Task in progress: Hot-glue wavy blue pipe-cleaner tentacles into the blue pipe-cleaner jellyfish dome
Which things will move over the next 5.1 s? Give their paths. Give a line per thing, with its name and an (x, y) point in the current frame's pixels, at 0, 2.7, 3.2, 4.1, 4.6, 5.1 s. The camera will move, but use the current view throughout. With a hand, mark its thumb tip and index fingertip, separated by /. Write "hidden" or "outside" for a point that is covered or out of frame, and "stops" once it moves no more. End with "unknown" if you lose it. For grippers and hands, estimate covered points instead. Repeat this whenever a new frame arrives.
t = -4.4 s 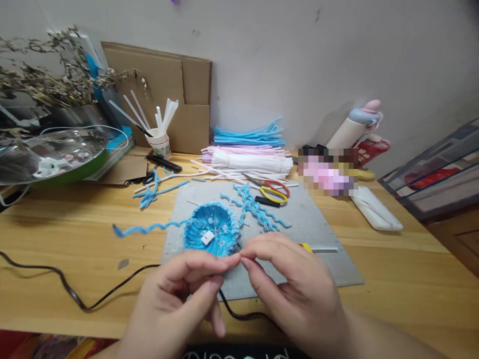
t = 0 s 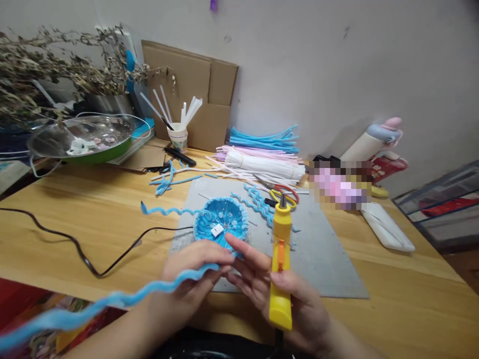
yellow hot glue gun: (281, 257) (285, 200) (296, 227) (294, 195) (301, 228) (330, 238)
blue pipe-cleaner jellyfish dome: (221, 225) (235, 224) (234, 225) (231, 217) (232, 234) (239, 235)
wavy blue pipe cleaner: (116, 299) (160, 230) (175, 214) (188, 178) (207, 183) (207, 178)
left hand: (221, 264)/(230, 262) (177, 241)/(187, 247) (182, 218)/(199, 225) (207, 193)/(219, 194) (216, 195)/(228, 204) (225, 204)/(234, 214)
right hand: (273, 276)/(239, 240) (277, 205)/(267, 202) (288, 232)/(277, 228) (285, 201)/(278, 198) (290, 233)/(281, 225) (315, 243)/(306, 237)

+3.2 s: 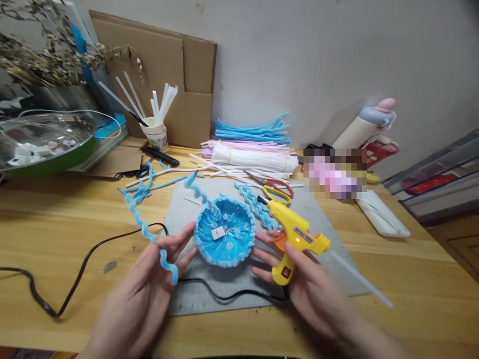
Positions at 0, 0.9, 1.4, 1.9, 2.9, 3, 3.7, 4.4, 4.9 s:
yellow hot glue gun: (294, 235) (291, 195) (302, 235) (332, 243) (288, 261) (286, 254) stops
blue pipe-cleaner jellyfish dome: (225, 232) (223, 221) (226, 242) (232, 241) (220, 241) (222, 242) (228, 255) stops
wavy blue pipe cleaner: (148, 234) (166, 184) (186, 190) (187, 184) (194, 200) stops
left hand: (159, 238)/(180, 244) (190, 201)/(205, 199) (198, 204)/(214, 213) (211, 213)/(223, 223) (205, 219)/(202, 214) (208, 224)/(208, 214) (212, 235)/(220, 220) (211, 236)/(220, 221) (208, 239)/(219, 222)
right hand: (286, 241)/(273, 234) (279, 202)/(272, 199) (288, 242)/(277, 230) (317, 250)/(306, 241) (289, 268)/(307, 294) (285, 260)/(282, 266) (246, 289)/(238, 284) (241, 291)/(231, 282) (240, 291)/(228, 273)

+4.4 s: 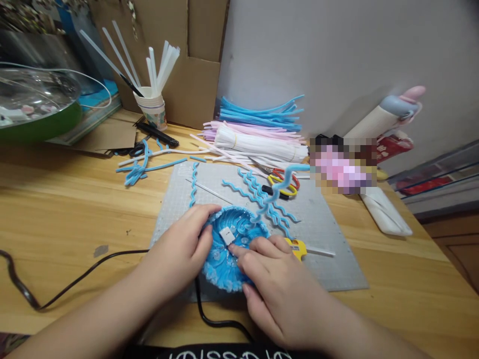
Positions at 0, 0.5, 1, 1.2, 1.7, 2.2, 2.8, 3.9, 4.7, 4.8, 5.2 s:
yellow hot glue gun: (296, 249) (296, 249) (296, 249) (296, 249) (296, 249) (296, 249) (293, 254) (399, 261) (283, 198) (281, 199) (291, 207)
blue pipe-cleaner jellyfish dome: (232, 247) (231, 247) (230, 247) (230, 247) (231, 248) (234, 247) (235, 247) (235, 243) (238, 238) stops
left hand: (213, 225)/(223, 209) (209, 228)/(222, 210) (206, 230)/(220, 211) (207, 230)/(220, 211) (208, 229)/(221, 211) (209, 229)/(220, 209) (210, 231)/(220, 208) (224, 239)/(224, 227) (232, 234)/(229, 234) (240, 240)/(231, 238) (236, 237)/(224, 243)
right hand: (244, 285)/(233, 273) (242, 284)/(229, 264) (242, 284)/(230, 265) (243, 282)/(231, 265) (253, 277)/(243, 270) (285, 274)/(278, 280) (293, 273)/(307, 283) (395, 288)/(383, 280) (278, 209)/(260, 198) (277, 210)/(258, 199) (288, 217)/(266, 204)

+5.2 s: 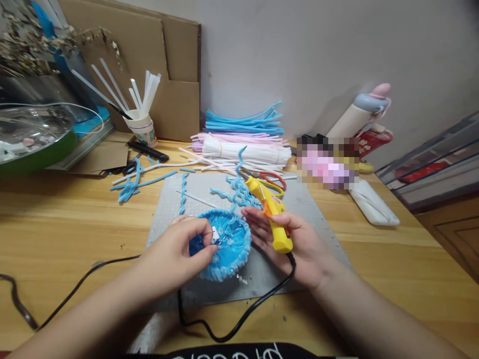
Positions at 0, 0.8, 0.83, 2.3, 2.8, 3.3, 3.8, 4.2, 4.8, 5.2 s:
yellow hot glue gun: (271, 209) (288, 236) (287, 236) (303, 254) (292, 253) stops
blue pipe-cleaner jellyfish dome: (222, 244) (219, 243) (218, 243) (222, 247) (222, 250) (219, 255) (220, 256) (218, 256) (214, 256) (214, 257)
left hand: (218, 242)/(209, 249) (213, 231)/(203, 239) (213, 234)/(202, 241) (219, 245)/(216, 256) (220, 250)/(218, 261) (221, 256)/(214, 263) (227, 256)/(220, 269) (196, 266)/(190, 275) (144, 245)/(141, 256) (143, 229)/(129, 202)
right hand: (267, 219)/(249, 209) (288, 253)/(267, 234) (287, 253)/(267, 234) (293, 266)/(294, 283) (271, 262)/(256, 248) (256, 273)/(236, 267) (254, 273)/(236, 268) (257, 269)/(238, 264) (259, 269)/(240, 264) (261, 278)/(238, 270)

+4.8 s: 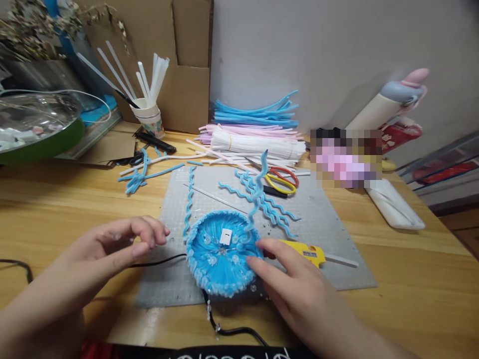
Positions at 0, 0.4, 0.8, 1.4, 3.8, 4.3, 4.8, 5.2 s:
yellow hot glue gun: (307, 254) (307, 254) (307, 254) (307, 254) (307, 263) (350, 263) (407, 271) outside
blue pipe-cleaner jellyfish dome: (223, 252) (223, 254) (228, 254) (227, 249) (228, 241) stops
wavy blue pipe cleaner: (189, 203) (189, 203) (189, 203) (189, 203) (189, 203) (189, 203) (177, 202) (156, 199)
left hand: (152, 238)/(149, 250) (150, 222)/(136, 193) (213, 287)/(225, 284) (228, 253)/(229, 240) (202, 226)/(204, 220) (174, 208)/(186, 205) unknown
right hand: (271, 270)/(251, 263) (274, 279)/(249, 269) (271, 277)/(253, 270) (265, 268)/(247, 261) (309, 264)/(329, 282) (336, 280)/(336, 284) (408, 288)/(375, 266) (445, 263)/(396, 257)

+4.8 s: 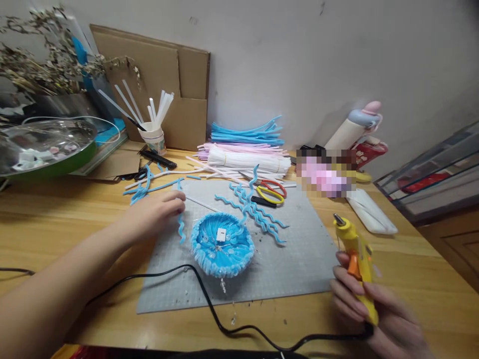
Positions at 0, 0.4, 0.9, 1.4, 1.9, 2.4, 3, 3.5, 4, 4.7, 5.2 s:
yellow hot glue gun: (356, 259) (377, 244) (280, 239) (280, 235) (281, 239) (287, 266) (326, 328) (334, 271) (418, 274) (291, 323) (286, 324)
blue pipe-cleaner jellyfish dome: (222, 244) (222, 244) (222, 244) (222, 244) (222, 244) (220, 252) (221, 258) (222, 254) (224, 251) (221, 248) (223, 246)
wavy blue pipe cleaner: (184, 204) (170, 206) (181, 197) (214, 202) (206, 180) (150, 245) (209, 298) (207, 294) (207, 293) (194, 287) (151, 206)
right hand: (366, 277)/(346, 263) (373, 249)/(347, 249) (266, 258)/(246, 242) (264, 257)/(246, 239) (261, 258)/(247, 242) (266, 276)/(253, 266) (303, 327)/(275, 313) (314, 285)/(301, 276) (366, 311)/(318, 299) (281, 332)/(250, 306) (276, 334)/(245, 296)

